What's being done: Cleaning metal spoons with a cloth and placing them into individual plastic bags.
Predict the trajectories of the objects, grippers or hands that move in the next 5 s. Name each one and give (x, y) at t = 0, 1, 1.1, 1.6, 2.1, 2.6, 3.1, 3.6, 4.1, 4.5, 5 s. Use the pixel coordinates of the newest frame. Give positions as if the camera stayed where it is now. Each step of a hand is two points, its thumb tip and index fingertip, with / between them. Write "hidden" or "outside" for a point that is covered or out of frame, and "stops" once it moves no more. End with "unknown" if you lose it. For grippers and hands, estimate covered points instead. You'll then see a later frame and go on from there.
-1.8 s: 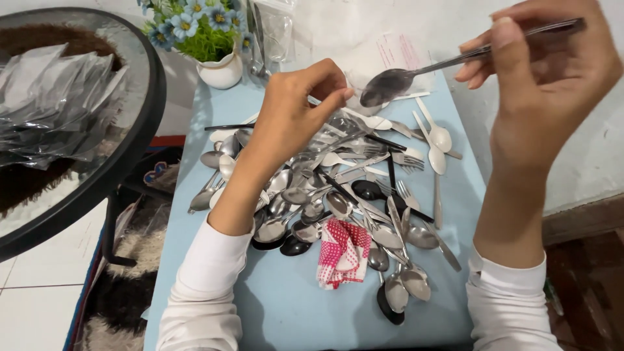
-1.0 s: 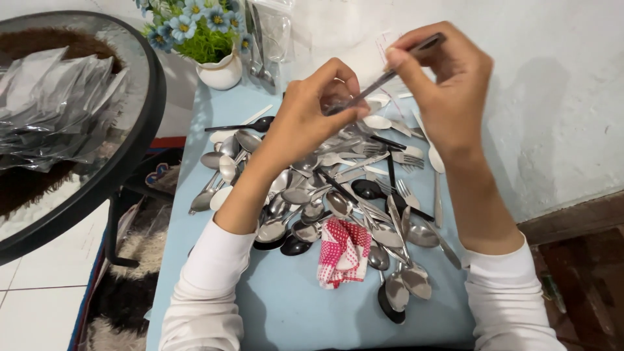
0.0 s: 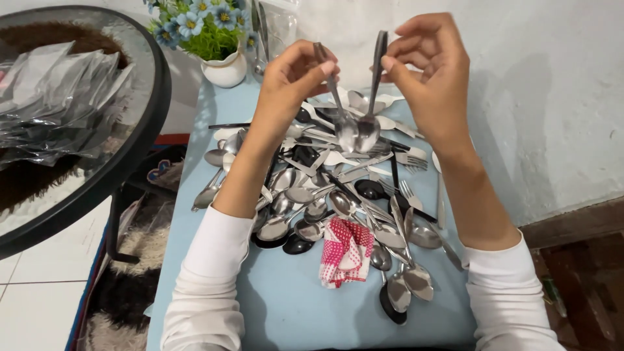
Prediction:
metal spoon: (337, 100) (336, 108) (336, 108) (336, 103) (291, 56) hidden hidden hidden hidden hidden hidden
clear plastic bag containing a spoon: (353, 93) (357, 98) (357, 100) (357, 99) (316, 65) (35, 85) (51, 82) stops
red and white checked cloth: (346, 253) (346, 253) (346, 253) (346, 253) (346, 253) (346, 253) (346, 253) (343, 247) (333, 225) (325, 221) (306, 206)
left hand: (333, 67)/(331, 65) (333, 61)/(331, 48) (335, 62)/(330, 61) (337, 63)/(328, 62) (290, 48)/(301, 44) (21, 79)/outside (148, 110)/(169, 90) (354, 282)/(329, 224) (328, 237)/(329, 204) (332, 248)/(333, 207) (290, 199)/(301, 193)
right hand: (382, 57)/(401, 35) (389, 60)/(389, 38) (389, 63)/(385, 45) (393, 55)/(401, 57) (404, 39)/(406, 28) (372, 68)/(365, 55) (347, 167)/(338, 160) (359, 240)/(351, 226) (359, 221)/(355, 210) (357, 228)/(338, 226) (364, 207)/(363, 205)

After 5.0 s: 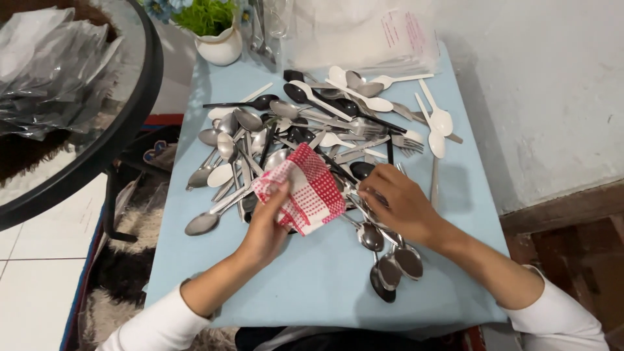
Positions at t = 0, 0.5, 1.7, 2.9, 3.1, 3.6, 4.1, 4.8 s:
red and white checked cloth: (302, 190) (298, 189) (303, 190) (308, 187) (310, 190) (326, 206) (330, 193) (322, 197)
metal spoon: hidden hidden hidden (380, 177) (356, 200) (357, 204) (363, 188) (350, 212)
left hand: (286, 183)/(298, 177) (272, 176)/(296, 173) (287, 183)/(303, 181) (298, 180)/(314, 175) (300, 191)/(315, 185) (310, 212)/(337, 180) (338, 221)/(340, 179) (332, 215)/(338, 191)
right hand: (361, 192)/(360, 190) (358, 191)/(357, 174) (365, 209)/(366, 202) (378, 174)/(375, 177) (363, 202)/(356, 198) (357, 201)/(368, 201) (374, 197)/(365, 204) (353, 222)/(345, 233)

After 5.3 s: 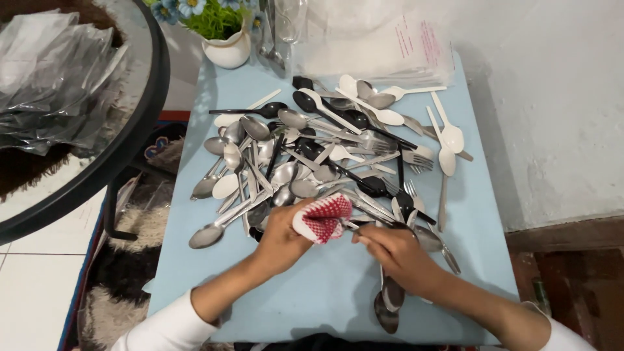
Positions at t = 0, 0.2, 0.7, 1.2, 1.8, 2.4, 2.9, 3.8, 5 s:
red and white checked cloth: (322, 218) (328, 224) (348, 252) (323, 227) (320, 221) (297, 204) (316, 219) (338, 252) (334, 245)
metal spoon: (349, 226) (353, 224) (362, 242) (349, 237) (347, 233) (323, 220) (310, 209) (319, 213) (359, 248)
left hand: (322, 228)/(329, 220) (325, 222)/(327, 208) (335, 234)/(338, 236) (332, 233)/(325, 211) (329, 230)/(334, 212) (307, 204)/(307, 193) (325, 223)/(330, 210) (353, 261)/(354, 250) (353, 265)/(351, 238)
right hand: (367, 240)/(356, 241) (377, 239)/(366, 229) (386, 254)/(370, 256) (371, 246)/(355, 250) (357, 249)/(367, 268) (363, 242)/(366, 258) (350, 280)/(350, 243) (355, 259)/(348, 236) (354, 268)/(366, 280)

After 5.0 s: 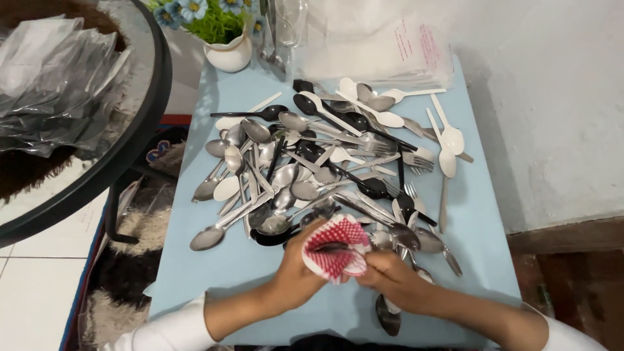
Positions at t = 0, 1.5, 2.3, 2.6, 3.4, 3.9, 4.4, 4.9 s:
red and white checked cloth: (335, 249) (334, 252) (334, 249) (332, 248) (349, 263) (329, 253) (321, 255) (294, 214)
metal spoon: (361, 253) (360, 253) (362, 254) (357, 245) (362, 253) (355, 249) (350, 259) (325, 231)
left hand: (355, 268)/(352, 241) (338, 258)/(339, 241) (348, 256)/(351, 240) (324, 234)/(324, 235) (336, 246)/(334, 252) (330, 247)/(326, 234) (343, 260)/(339, 252) (311, 216)/(307, 208)
right hand: (356, 273)/(368, 285) (368, 260)/(375, 275) (363, 262)/(359, 277) (371, 256)/(370, 255) (381, 263)/(372, 272) (365, 254)/(366, 272) (348, 272)/(348, 291) (354, 253)/(352, 270)

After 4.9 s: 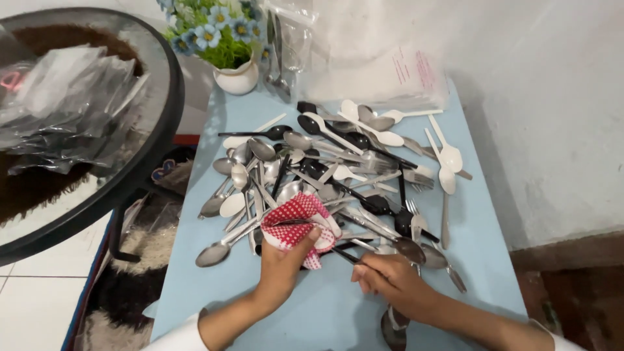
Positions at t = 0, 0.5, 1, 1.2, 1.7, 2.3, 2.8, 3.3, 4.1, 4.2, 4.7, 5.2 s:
red and white checked cloth: (300, 227) (335, 256) (349, 269) (353, 272) (360, 285) (361, 282) (350, 275) stops
metal spoon: (330, 245) (328, 239) (345, 226) (356, 237) (377, 231) (384, 96) (381, 83) (405, 52) (463, 46) (466, 38) (434, 72) (444, 58)
clear plastic bag: hidden hidden hidden hidden hidden (379, 79) (377, 80) (391, 44) (379, 92) (367, 104) (342, 129) (330, 134)
left hand: (316, 230)/(312, 222) (349, 265)/(345, 264) (363, 281)/(361, 271) (363, 287)/(367, 258) (365, 295)/(361, 286) (369, 299)/(363, 250) (349, 266)/(358, 256) (357, 131)/(352, 102) (345, 113)/(340, 119) (342, 114)/(337, 121) (342, 120)/(329, 124) (342, 121)/(328, 125)
right hand: (359, 266)/(356, 284) (352, 292)/(347, 301) (358, 295)/(364, 243) (374, 289)/(362, 230) (369, 253)/(348, 248) (393, 107)/(378, 101) (393, 90)/(384, 74) (419, 76)/(399, 45) (447, 81)/(430, 52) (461, 67)/(453, 34) (462, 88)/(466, 78) (517, 78)/(478, 69)

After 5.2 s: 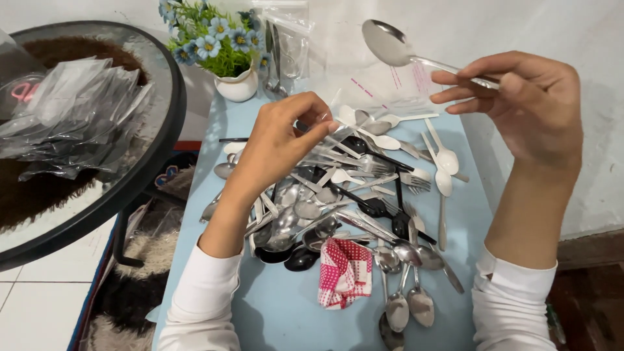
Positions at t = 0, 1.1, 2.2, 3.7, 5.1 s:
red and white checked cloth: (344, 273) (344, 273) (344, 273) (345, 276) (322, 221)
metal spoon: (431, 63) (404, 110) (309, 158) (278, 188) (278, 188)
clear plastic bag: (327, 137) (327, 153) (313, 142) (273, 178) (273, 178)
metal spoon: hidden hidden hidden (392, 238) (358, 224)
left hand: (338, 124)/(325, 128) (347, 118)/(347, 126) (316, 101)/(312, 80) (330, 266)/(331, 255) (297, 210)/(323, 195)
right hand: (501, 80)/(465, 72) (423, 93)/(412, 94) (333, 121)/(329, 119) (387, 224)/(388, 219) (378, 263)/(364, 242)

